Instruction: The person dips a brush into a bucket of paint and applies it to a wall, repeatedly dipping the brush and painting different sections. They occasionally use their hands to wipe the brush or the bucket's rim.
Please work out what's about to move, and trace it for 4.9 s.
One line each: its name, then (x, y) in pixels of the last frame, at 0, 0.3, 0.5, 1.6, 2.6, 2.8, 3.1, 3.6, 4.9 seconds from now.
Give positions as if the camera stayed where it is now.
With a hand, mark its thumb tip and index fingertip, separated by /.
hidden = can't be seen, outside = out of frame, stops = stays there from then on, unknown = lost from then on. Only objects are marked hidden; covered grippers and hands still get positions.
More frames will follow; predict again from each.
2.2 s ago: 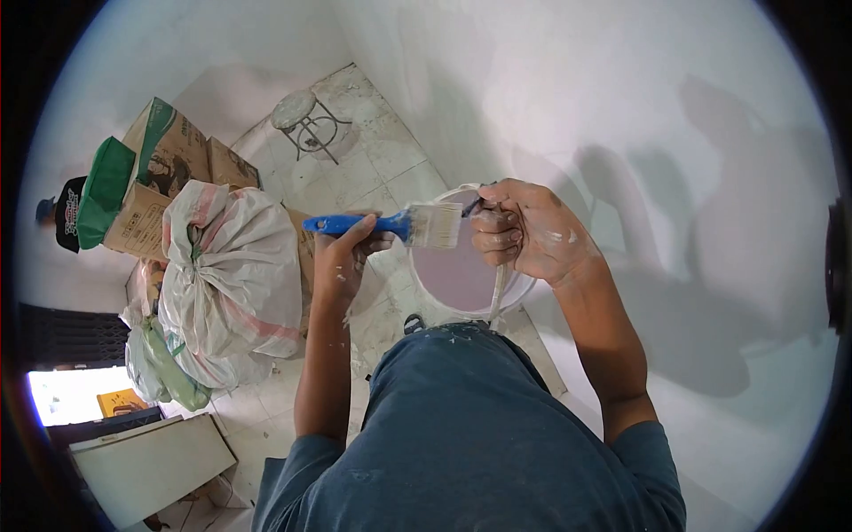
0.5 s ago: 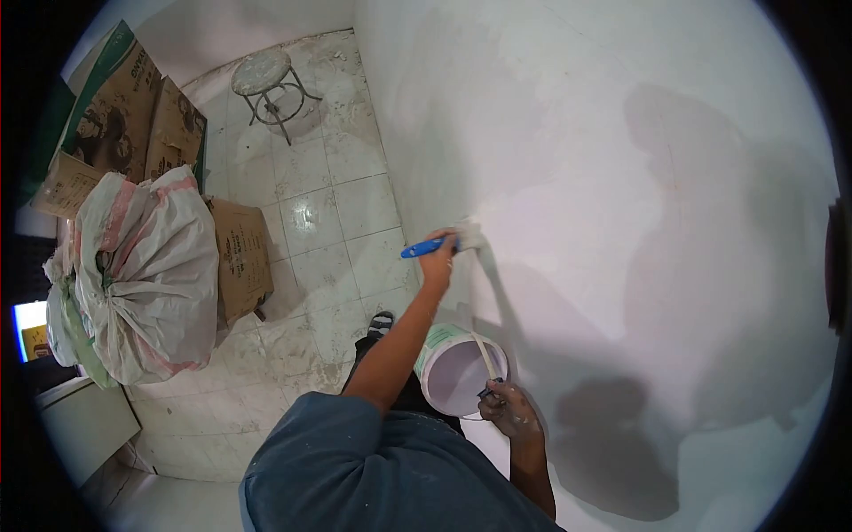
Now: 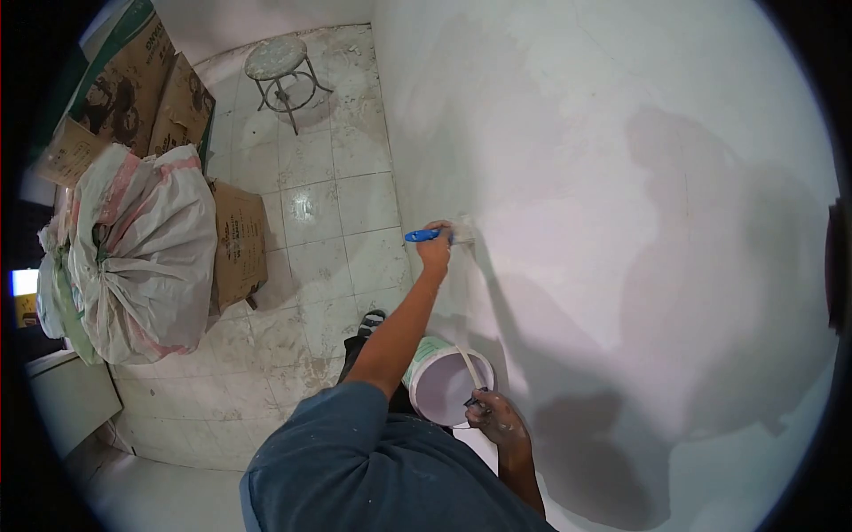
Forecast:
blue-handled paintbrush: (445, 234) (508, 205) (463, 217) (450, 272) (469, 266) (460, 261) (492, 276) (548, 257) (476, 288)
white and green paint bucket: (447, 380) (454, 382) (459, 383) (463, 393) (465, 388) (463, 390) (466, 392) stops
left hand: (455, 227)/(454, 224) (503, 203)/(501, 197) (469, 210)/(469, 206) (463, 263)/(462, 260) (475, 262)/(471, 257) (469, 261)/(466, 256) (499, 272)/(493, 267) (544, 254)/(543, 253) (485, 278)/(485, 275)
right hand: (477, 391)/(484, 404) (479, 391)/(486, 404) (487, 395)/(492, 408) (492, 403)/(500, 415) stops

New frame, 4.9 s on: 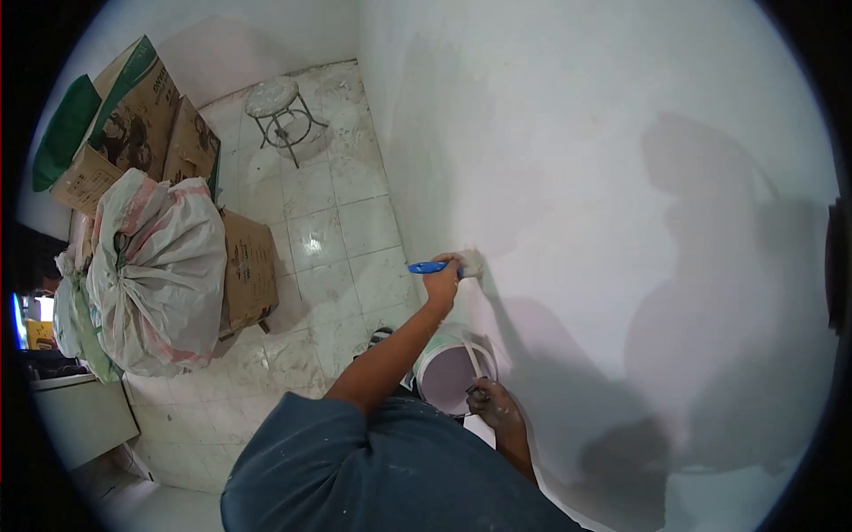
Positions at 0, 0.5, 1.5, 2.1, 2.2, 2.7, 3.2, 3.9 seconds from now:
blue-handled paintbrush: (451, 267) (487, 181) (420, 226) (423, 230) (434, 216) (420, 254) (471, 155) (406, 461)
white and green paint bucket: (454, 372) (451, 375) (447, 370) (443, 375) (442, 376) (423, 386) (435, 436) (443, 486)
left hand: (459, 257)/(458, 255) (482, 176)/(481, 175) (429, 216)/(430, 214) (431, 220)/(431, 216) (439, 212)/(439, 208) (430, 242)/(429, 239) (474, 150)/(482, 144) (407, 455)/(407, 449)
right hand: (476, 378)/(486, 389) (475, 381)/(486, 395) (477, 387)/(482, 398) (473, 388)/(480, 400) (471, 392)/(478, 402) (449, 407)/(456, 418) (461, 444)/(466, 456) (471, 483)/(478, 492)

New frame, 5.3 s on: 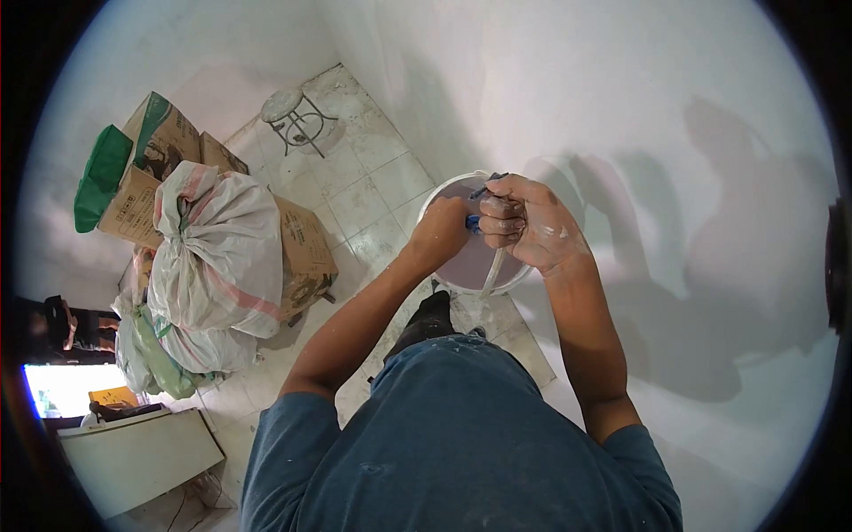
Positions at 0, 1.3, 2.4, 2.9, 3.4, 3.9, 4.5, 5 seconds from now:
blue-handled paintbrush: (473, 223) (433, 266) (463, 146) (466, 108) (463, 114) (461, 115) (464, 86) (465, 108)
white and green paint bucket: (477, 245) (484, 287) (518, 245) (513, 251) (527, 268) (536, 265) (536, 266) (527, 256)
left hand: (465, 223)/(470, 222) (420, 266)/(418, 263) (468, 143)/(464, 141) (472, 99)/(471, 99) (471, 107)/(470, 107) (472, 102)/(472, 103) (472, 81)/(471, 81) (473, 103)/(473, 103)
right hand: (497, 182)/(523, 201) (523, 252)/(540, 267) (562, 246)/(568, 253) (558, 253)/(562, 259) (567, 268)/(576, 280) (577, 266)/(585, 279) (578, 266)/(584, 277) (572, 255)/(578, 266)

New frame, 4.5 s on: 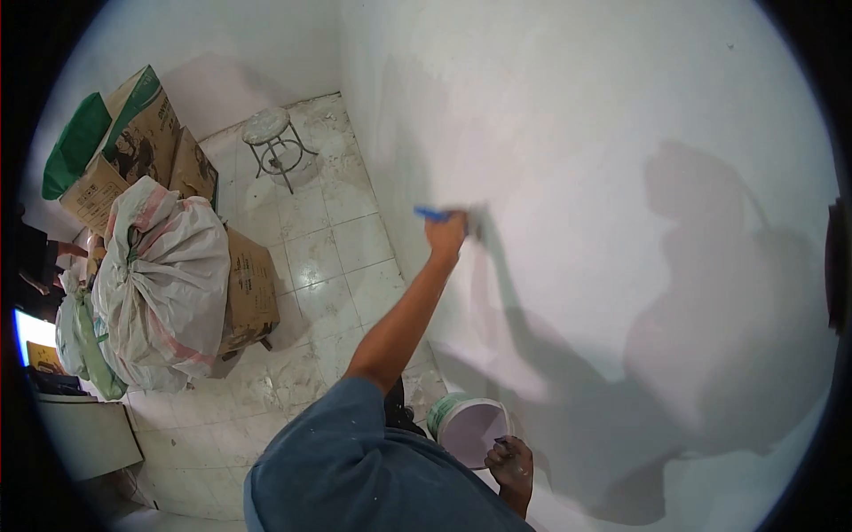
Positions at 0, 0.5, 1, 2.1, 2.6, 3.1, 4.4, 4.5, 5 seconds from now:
blue-handled paintbrush: (449, 218) (443, 234) (433, 282) (437, 208) (444, 270) (426, 212) (436, 286) (430, 294) (443, 271)
white and green paint bucket: (470, 430) (463, 420) (454, 424) (462, 412) (450, 421) (452, 411) (456, 472) stops
left hand: (460, 215)/(459, 213) (453, 230)/(453, 229) (447, 271)/(446, 270) (442, 206)/(442, 202) (439, 267)/(436, 265) (429, 213)/(427, 213) (446, 280)/(443, 280) (438, 287)/(436, 289) (450, 267)/(447, 265)
right hand: (510, 438)/(513, 450) (506, 429)/(509, 441) (496, 440)/(497, 450) (503, 431)/(502, 439) (486, 430)/(489, 443) (487, 423)/(492, 434) (490, 487)/(490, 498) (488, 485)/(489, 497) (488, 480)/(487, 490)

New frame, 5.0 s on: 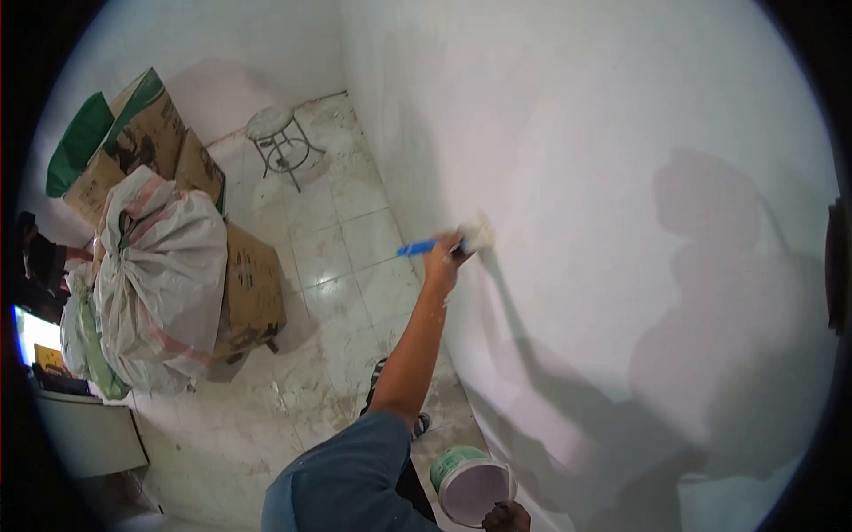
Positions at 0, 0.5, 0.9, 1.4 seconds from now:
blue-handled paintbrush: (451, 243) (487, 129) (490, 125) (450, 252)
white and green paint bucket: (473, 485) (484, 497) (491, 504) (482, 512)
left hand: (460, 238)/(456, 236) (497, 124)/(491, 121) (503, 125)/(496, 126) (459, 237)/(453, 238)
right hand: (510, 499)/(508, 511) (520, 505)/(516, 515) (530, 513)/(530, 525) (524, 513)/(520, 526)

